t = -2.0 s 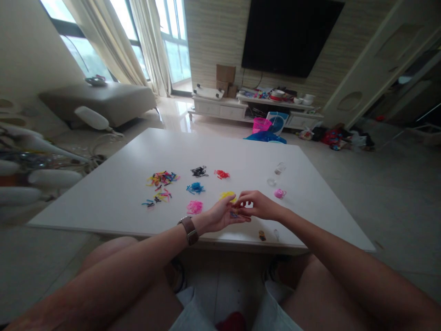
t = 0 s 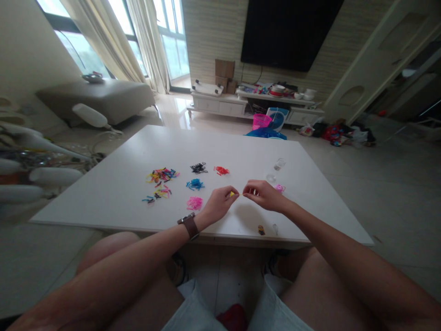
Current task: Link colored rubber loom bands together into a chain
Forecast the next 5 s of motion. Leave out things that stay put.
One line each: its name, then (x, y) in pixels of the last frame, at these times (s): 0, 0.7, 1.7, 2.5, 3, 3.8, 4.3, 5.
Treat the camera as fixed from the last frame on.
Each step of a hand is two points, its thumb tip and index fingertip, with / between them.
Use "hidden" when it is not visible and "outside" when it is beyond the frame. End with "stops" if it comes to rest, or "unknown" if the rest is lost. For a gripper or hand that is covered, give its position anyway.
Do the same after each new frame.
yellow rubber loom band: (241, 194) (241, 195) (240, 193) (231, 190) hidden hidden hidden hidden
left hand: (238, 194)/(238, 197) (238, 196)/(238, 199) (236, 192)/(236, 195) (214, 173)/(223, 179) (223, 178)/(231, 187) (229, 189)/(229, 190) (229, 190)/(228, 190) (218, 183)/(219, 185)
right hand: (244, 195)/(245, 198) (244, 196)/(244, 199) (246, 192)/(246, 196) (232, 191)/(233, 192) (224, 196)/(222, 197) (231, 191)/(231, 192) (231, 189)/(231, 190) (237, 183)/(238, 184)

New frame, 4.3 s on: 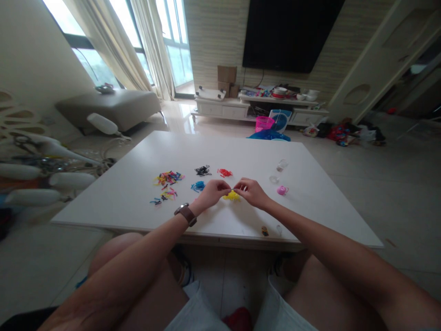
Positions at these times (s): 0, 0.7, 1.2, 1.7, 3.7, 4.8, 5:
blue rubber loom band: (232, 189) (231, 183) (204, 170) (200, 182) hidden hidden hidden
left hand: (231, 191)/(231, 192) (221, 185)/(222, 187) (202, 170)/(203, 171) (200, 181)/(200, 183) (167, 185)/(161, 185) (167, 182)/(162, 180) (167, 180)/(162, 179)
right hand: (234, 191)/(234, 192) (239, 184)/(240, 186) (249, 175)/(250, 177) (249, 184)/(249, 187) (250, 190)/(251, 194) stops

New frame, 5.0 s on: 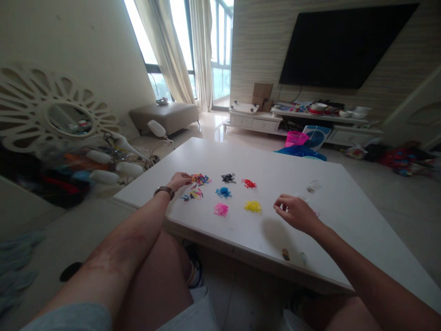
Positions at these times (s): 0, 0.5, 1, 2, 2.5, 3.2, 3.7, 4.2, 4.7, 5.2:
left hand: (197, 181)/(193, 179) (190, 175)/(193, 172) (194, 177)/(197, 173) (201, 178)/(201, 179) (201, 181)/(200, 178) (199, 179)/(200, 177) (200, 182)/(201, 178) (199, 180)/(197, 179) (196, 180)/(193, 178) (195, 179)/(195, 177)

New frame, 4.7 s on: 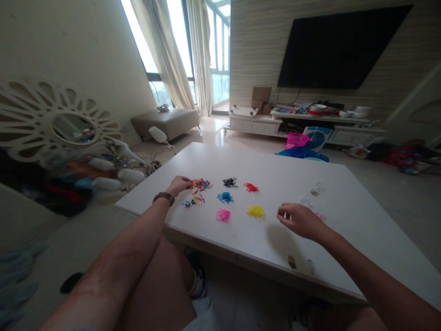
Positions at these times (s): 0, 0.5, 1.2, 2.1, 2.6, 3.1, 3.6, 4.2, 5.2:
red rubber loom band: hidden hidden hidden (263, 215) (262, 217) (262, 217) (263, 214) (263, 210) (248, 186)
left hand: (197, 185)/(194, 184) (196, 184)/(196, 182) (237, 199)/(237, 196) (265, 215)/(262, 218) (263, 216)/(257, 219) (262, 216)/(257, 220) (263, 214)/(259, 220) (256, 208)/(254, 212) (246, 187)/(245, 189)
right hand: (278, 215)/(280, 222) (279, 215)/(281, 221) (271, 214)/(270, 217) (270, 216)/(266, 218) (270, 221)/(267, 223) (268, 222)/(268, 224) (268, 218)/(266, 217) (271, 213)/(272, 208) (276, 215)/(272, 211)

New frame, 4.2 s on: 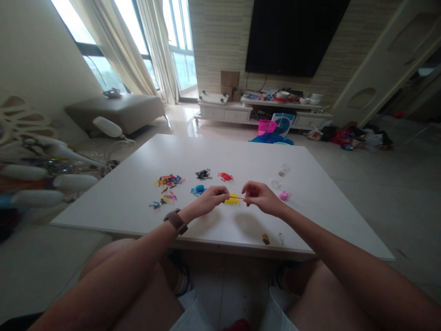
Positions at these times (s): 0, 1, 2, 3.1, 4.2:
red rubber loom band: (236, 198) (222, 176) (222, 175) (225, 174) hidden
left hand: (229, 197)/(228, 202) (220, 178)/(220, 180) (219, 178)/(221, 175) (223, 173)/(224, 174) (248, 200)/(248, 196)
right hand: (243, 200)/(244, 195) (248, 200)/(244, 197) (255, 206)/(252, 206) (258, 208)/(255, 210) (243, 200)/(245, 205)

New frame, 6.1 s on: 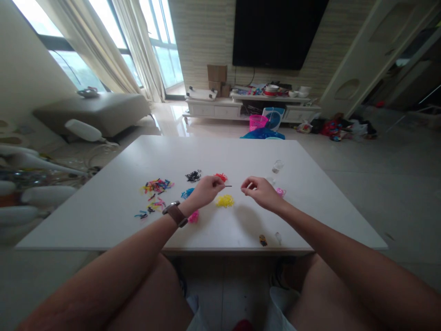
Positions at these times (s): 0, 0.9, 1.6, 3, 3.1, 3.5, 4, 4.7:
yellow rubber loom band: hidden hidden hidden (239, 195) (238, 191) (222, 184) (225, 197) hidden
left hand: (222, 185)/(221, 189) (223, 183)/(229, 183) (241, 201)/(246, 196) (236, 195)/(235, 197) (232, 191)/(230, 192) (222, 186)/(220, 187) (224, 196)/(224, 199) (153, 197)/(151, 196)
right hand: (243, 189)/(243, 191) (243, 197)/(242, 197) (242, 200)/(242, 202) (245, 195)/(245, 198) (248, 193)/(248, 196) (252, 190)/(251, 193) (252, 193)/(251, 195) (255, 195)/(255, 198)

